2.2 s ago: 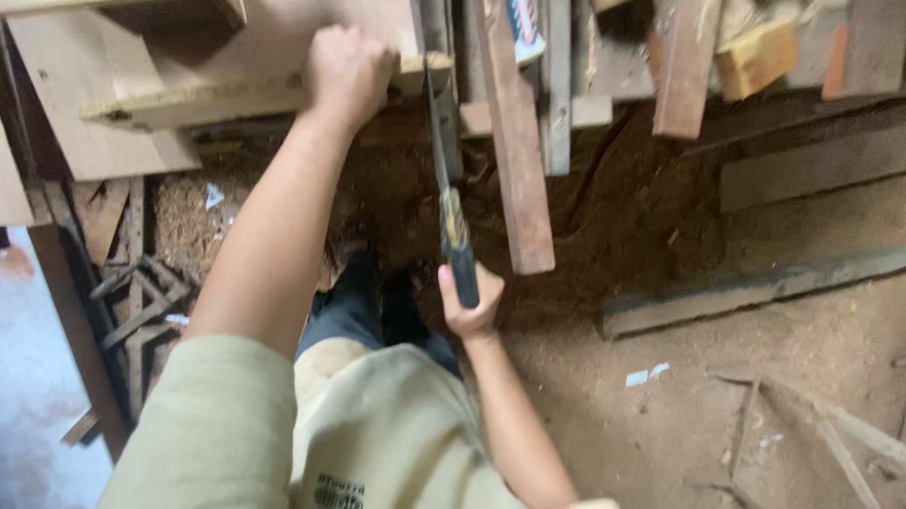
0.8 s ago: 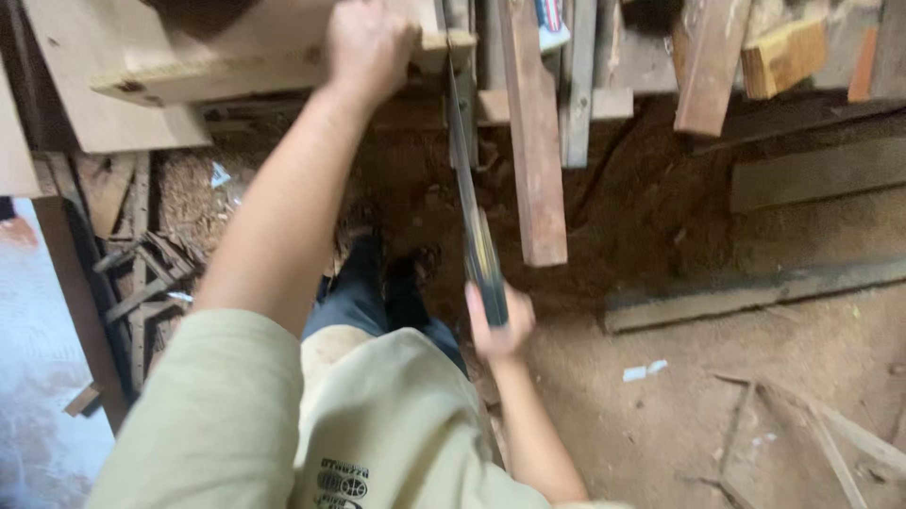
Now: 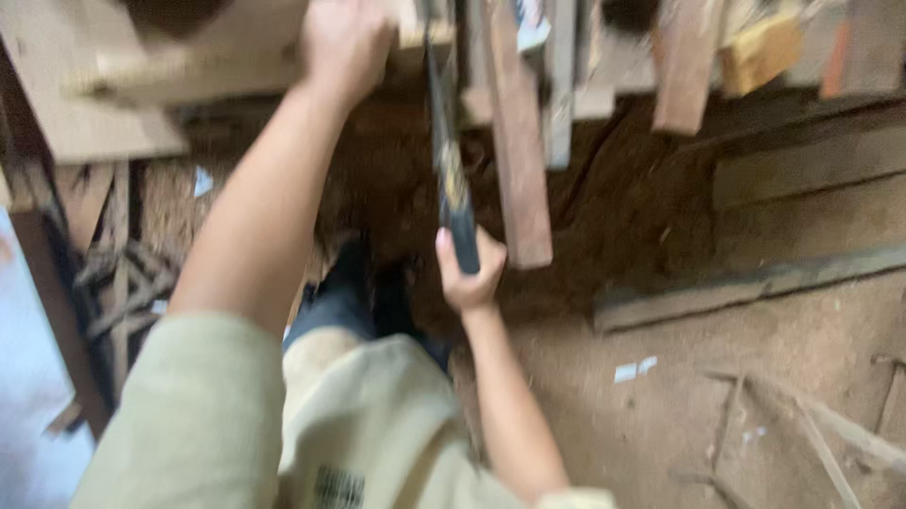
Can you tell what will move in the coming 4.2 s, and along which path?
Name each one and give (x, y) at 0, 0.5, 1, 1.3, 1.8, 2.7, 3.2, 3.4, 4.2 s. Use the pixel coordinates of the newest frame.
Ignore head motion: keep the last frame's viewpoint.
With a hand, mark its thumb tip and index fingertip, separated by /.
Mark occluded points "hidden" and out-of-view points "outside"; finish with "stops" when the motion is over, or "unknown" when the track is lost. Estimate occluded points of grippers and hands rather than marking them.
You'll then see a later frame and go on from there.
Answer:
hand saw with black handle: (449, 156) (454, 173) (464, 264) (443, 143) (461, 244) (434, 127) (454, 265) (469, 277) (440, 160)
wooden plywood assembly with side boards: (243, 28) (241, 32) (241, 23) (242, 15) (235, 2) outside outside outside outside
left hand: (368, 19)/(374, 23) (368, 34)/(359, 44) (365, 24)/(353, 58) (370, 29)/(375, 37) (353, 7)/(351, 32) (363, 28)/(360, 50) (388, 9)/(393, 19) (383, 4)/(380, 32) (344, 20)/(339, 50)
right hand: (446, 235)/(451, 243) (456, 258)/(456, 271) (473, 378)/(475, 374) (442, 229)/(447, 229) (463, 326)/(463, 336) (429, 205)/(436, 218) (452, 403)/(451, 408) (472, 411)/(473, 416) (432, 261)/(437, 266)

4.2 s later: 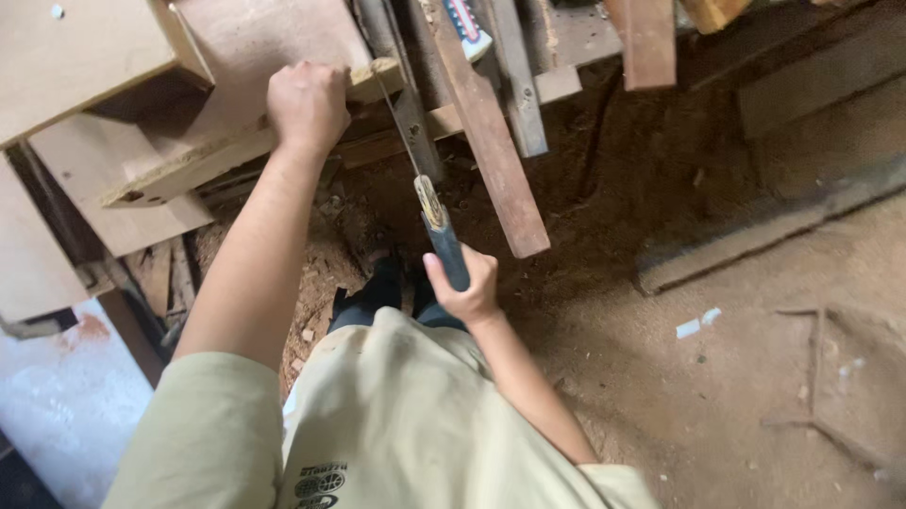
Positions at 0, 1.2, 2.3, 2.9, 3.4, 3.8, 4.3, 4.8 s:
hand saw with black handle: (423, 181) (483, 270) (428, 181) (437, 191) (479, 272) (415, 163) (464, 249) (479, 277)
wooden plywood assembly with side boards: (198, 82) (224, 95) (228, 102) (220, 104) (227, 88) (219, 90) stops
right hand: (436, 272)/(442, 275) (522, 392)/(525, 393) (446, 271)/(455, 273) (457, 268)/(462, 280) (520, 405)/(524, 399) (429, 241)/(441, 245) (493, 340)/(498, 341) (508, 381)/(513, 376)

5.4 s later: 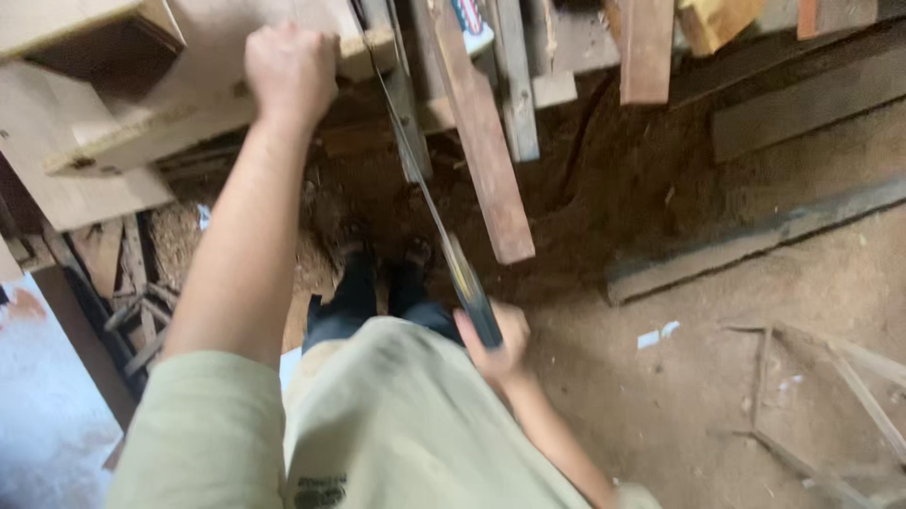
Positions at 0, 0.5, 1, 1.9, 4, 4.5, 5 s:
hand saw with black handle: (436, 219) (415, 154) (450, 256) (420, 164) (412, 170) (448, 261) (459, 266)
wooden plywood assembly with side boards: (184, 54) (192, 62) (183, 64) (195, 77) hidden (165, 77) (167, 78)
right hand: (460, 319)/(471, 327) (430, 240)/(433, 248) (480, 354)/(483, 365) (432, 249)/(435, 256) (427, 264)/(434, 263) (483, 357)/(486, 364) (484, 370)/(486, 370)

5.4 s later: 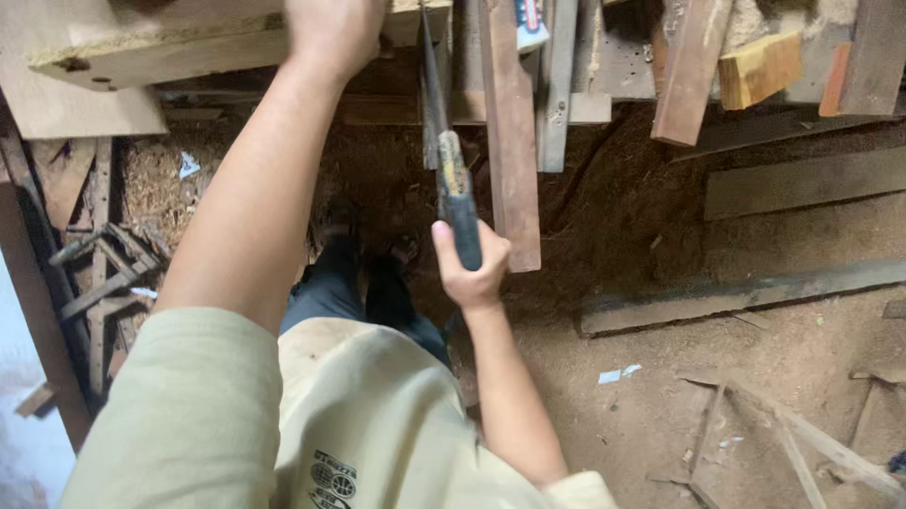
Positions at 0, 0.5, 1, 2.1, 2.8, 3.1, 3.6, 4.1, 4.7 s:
hand saw with black handle: (447, 141) (476, 273) (468, 259) (502, 262) (500, 240) (483, 240) (474, 233) (484, 213) (464, 227)
wooden plywood assembly with side boards: (221, 12) (231, 9) (195, 25) hidden outside outside outside outside outside
right hand: (443, 234)/(445, 243) (499, 412)/(505, 415) (490, 386)/(495, 391) (548, 408)/(549, 408) (577, 362)/(560, 365) (553, 347)/(531, 355) (550, 355)/(522, 368) (509, 355)/(497, 360) (485, 339)/(483, 348)

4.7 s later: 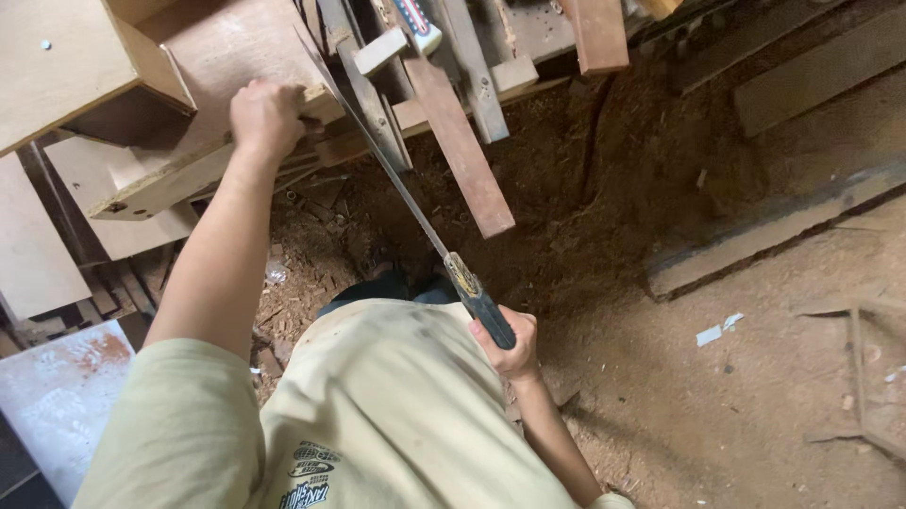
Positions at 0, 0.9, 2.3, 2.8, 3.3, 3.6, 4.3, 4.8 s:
hand saw with black handle: (429, 229) (461, 197) (375, 105) (397, 88) (407, 79) (383, 97) (385, 100) (399, 54)
wooden plywood assembly with side boards: (184, 92) (169, 102) (143, 74) (148, 102) (36, 70) (2, 53) (41, 52) outside
left hand: (293, 103)/(274, 117) (309, 164)/(285, 147) (311, 76)/(312, 67) (298, 164)/(294, 164) (193, 178)/(165, 160) (161, 110)/(148, 60) (176, 109)/(180, 61) (36, 71)/outside
right hand: (476, 322)/(483, 332) (522, 304)/(529, 311) (400, 213)/(419, 224) (455, 185)/(469, 201) (461, 194)/(465, 205) (435, 208)/(443, 214) (432, 201)/(439, 217) (444, 177)/(452, 188)

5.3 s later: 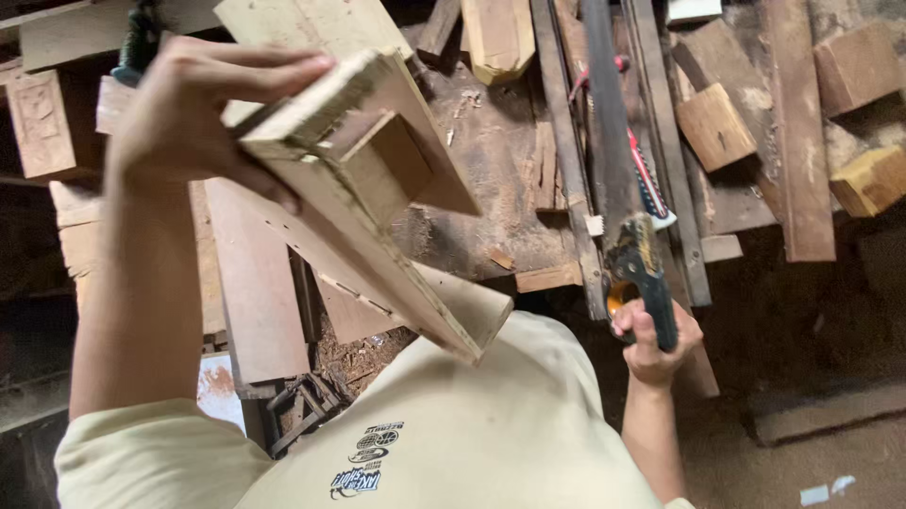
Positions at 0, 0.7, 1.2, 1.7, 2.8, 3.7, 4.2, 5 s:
hand saw with black handle: (616, 184) (577, 171) (569, 184) (601, 139) (689, 6) (586, 124) (630, 158) (599, 176)
wooden plywood assembly with side boards: (361, 191) (341, 170) hidden hidden (469, 135) (374, 203) (430, 186) (443, 176)
left hand: (302, 205)/(328, 82) (285, 124)/(276, 41) unknown
right hand: (643, 316)/(631, 319) (566, 261)/(592, 271) (565, 273)/(592, 278) (578, 251)/(600, 256) (667, 85)/(668, 73) (596, 272)/(616, 286) (613, 278)/(625, 285) (582, 276)/(583, 274)

